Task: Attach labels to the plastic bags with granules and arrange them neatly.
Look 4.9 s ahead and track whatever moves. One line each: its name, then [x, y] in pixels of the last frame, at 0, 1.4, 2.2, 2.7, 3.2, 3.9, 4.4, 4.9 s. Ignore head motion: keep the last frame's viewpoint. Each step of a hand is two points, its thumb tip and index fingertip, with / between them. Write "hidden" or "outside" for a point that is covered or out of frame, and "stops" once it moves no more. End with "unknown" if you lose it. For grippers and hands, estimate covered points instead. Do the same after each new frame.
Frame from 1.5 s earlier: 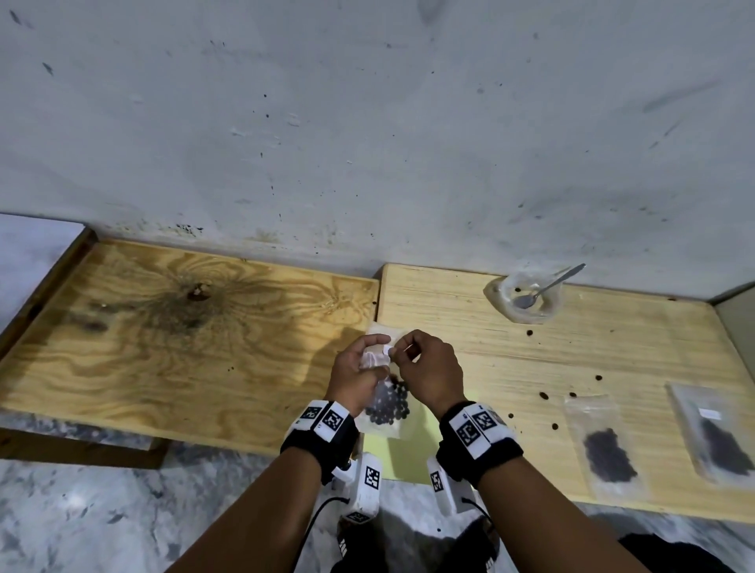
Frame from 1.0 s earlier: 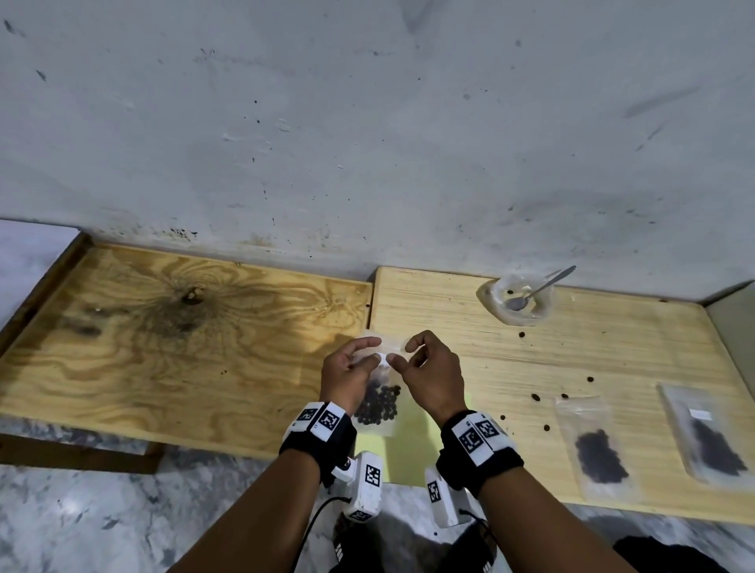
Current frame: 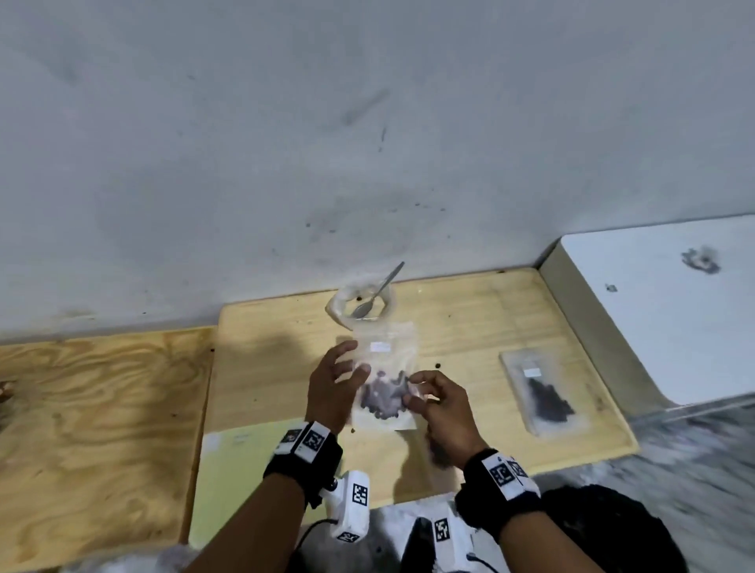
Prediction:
clear zip bag of dark granules: [385, 378] [541, 389] stops
clear zip bag of dark granules: [439, 463] [452, 434] [445, 417] [264, 420] [113, 418] [122, 416] [117, 410] [104, 409]
small white label: [380, 347] [535, 372] stops
small white label: [241, 438] [241, 438] [241, 438] [241, 438] [241, 438] [236, 435] [160, 377] [135, 373]
left hand: [364, 370]/[358, 349] [423, 440]/[421, 435] [426, 433]/[437, 415] [274, 428]/[274, 411] [125, 421]/[121, 396] [139, 412]/[138, 394] [128, 399]/[123, 366] [127, 393]/[123, 357]
right hand: [401, 405]/[407, 391] [469, 447]/[478, 445] [460, 436]/[461, 424] [310, 431]/[305, 418] [241, 445]/[249, 423] [240, 432]/[243, 436] [166, 383]/[163, 377] [139, 367]/[146, 358]

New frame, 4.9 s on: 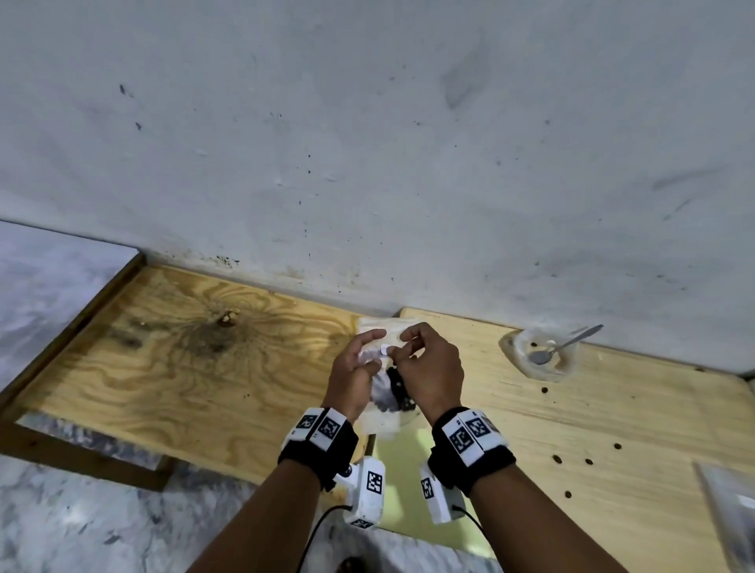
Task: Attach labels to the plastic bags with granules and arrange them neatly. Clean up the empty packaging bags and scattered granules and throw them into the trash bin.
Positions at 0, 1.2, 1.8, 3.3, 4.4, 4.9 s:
clear zip bag of dark granules: [388, 376] [384, 385] [527, 403] hidden hidden hidden
small white label: [386, 350] [383, 361] [543, 379] hidden hidden hidden
metal spoon: [563, 345] [563, 345] [563, 345] [563, 345] [647, 373] [641, 392]
crumpled translucent plastic bag: [544, 353] [544, 353] [544, 353] [546, 353] [516, 357] [485, 352]
left hand: [376, 365]/[387, 334] [375, 362]/[378, 348] [524, 405]/[526, 384] [569, 354]/[562, 349] [510, 347]/[521, 340] [490, 351]/[493, 345]
right hand: [394, 346]/[402, 341] [387, 368]/[411, 357] [553, 451]/[562, 439] [629, 369]/[636, 362] [685, 384]/[680, 382] [671, 413]/[678, 417]

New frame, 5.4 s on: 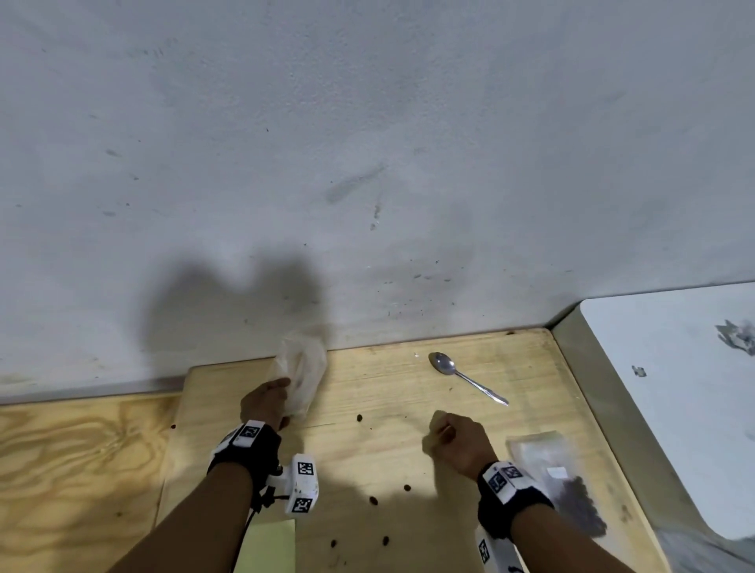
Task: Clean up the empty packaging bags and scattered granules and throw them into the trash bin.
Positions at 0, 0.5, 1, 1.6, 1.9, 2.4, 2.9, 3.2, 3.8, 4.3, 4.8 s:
crumpled translucent plastic bag: [301, 372] [295, 376] [291, 378] [289, 378] [296, 377] [302, 381] [316, 412] [301, 422] [283, 456] [280, 479] [279, 460]
handful of loose dark granules: [385, 496] [385, 496] [385, 496] [375, 412] [371, 417] [424, 431] [428, 464] [431, 487] [437, 538] hidden hidden
left hand: [284, 391]/[288, 382] [286, 383]/[284, 385] [283, 393]/[283, 384] [280, 391]/[281, 386] [287, 389]/[286, 385] [295, 405]/[291, 394] [306, 434]/[298, 424] [294, 444]/[286, 434] [277, 477]/[269, 466] [272, 500]/[263, 486] [271, 484]/[263, 471]
right hand: [434, 443]/[436, 440] [427, 449]/[432, 452] [415, 444]/[419, 449] [357, 421]/[364, 420] [359, 424]/[361, 421] [417, 424]/[410, 425] [408, 494]/[411, 480] [415, 488]/[408, 486] [427, 531]/[424, 538] [379, 555]/[380, 534] [396, 517]/[396, 534]

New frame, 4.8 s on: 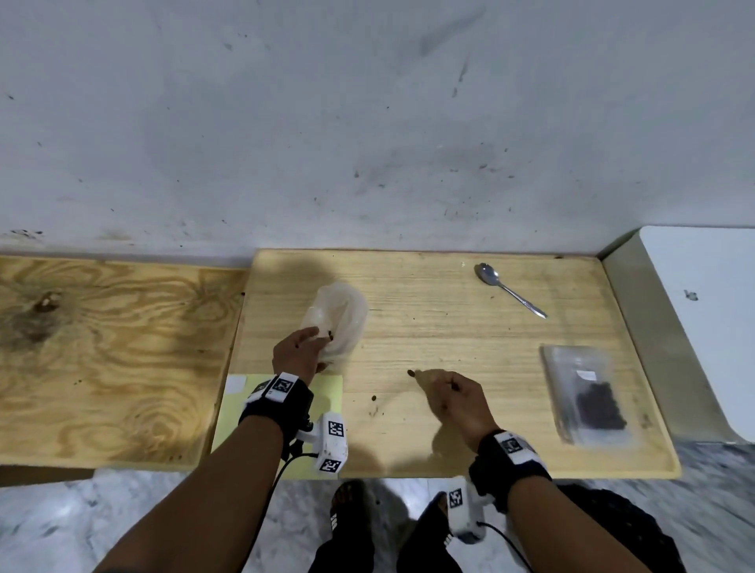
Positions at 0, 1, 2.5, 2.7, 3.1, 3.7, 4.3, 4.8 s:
crumpled translucent plastic bag: [336, 320] [329, 312] [296, 333] [306, 331] [429, 364] outside [699, 555] [694, 553]
left hand: [328, 339]/[320, 332] [321, 332]/[313, 323] [286, 353]/[279, 343] [296, 350]/[289, 340] [409, 377]/[408, 365] [723, 571]/[719, 550] [680, 554]/[687, 551] [677, 555]/[683, 548]
right hand: [432, 382]/[432, 392] [409, 379]/[407, 380] [394, 377]/[380, 389] [411, 368]/[406, 378] [503, 410]/[511, 447] outside outside outside

